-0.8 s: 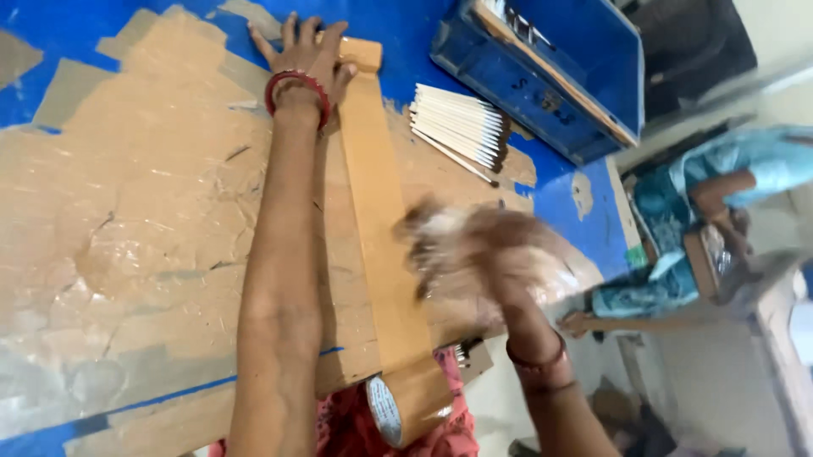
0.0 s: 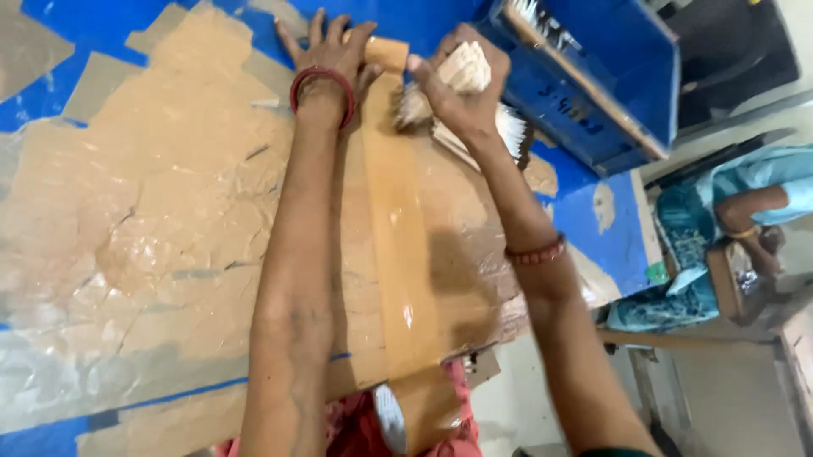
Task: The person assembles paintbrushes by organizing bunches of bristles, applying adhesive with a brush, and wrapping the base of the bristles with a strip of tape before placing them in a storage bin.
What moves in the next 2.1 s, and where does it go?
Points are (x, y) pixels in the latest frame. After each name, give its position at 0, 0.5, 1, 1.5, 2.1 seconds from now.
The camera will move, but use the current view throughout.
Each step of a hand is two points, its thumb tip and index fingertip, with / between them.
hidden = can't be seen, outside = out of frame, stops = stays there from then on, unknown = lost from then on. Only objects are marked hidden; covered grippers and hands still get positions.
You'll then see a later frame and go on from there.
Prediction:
bunch of white-handled paintbrushes: (443, 85) (447, 294) (578, 330) (454, 175) (480, 206)
right hand: (420, 60)/(442, 69) (529, 303)/(518, 272) (513, 371)/(533, 378) (424, 169)/(433, 169) (432, 210)/(443, 208)

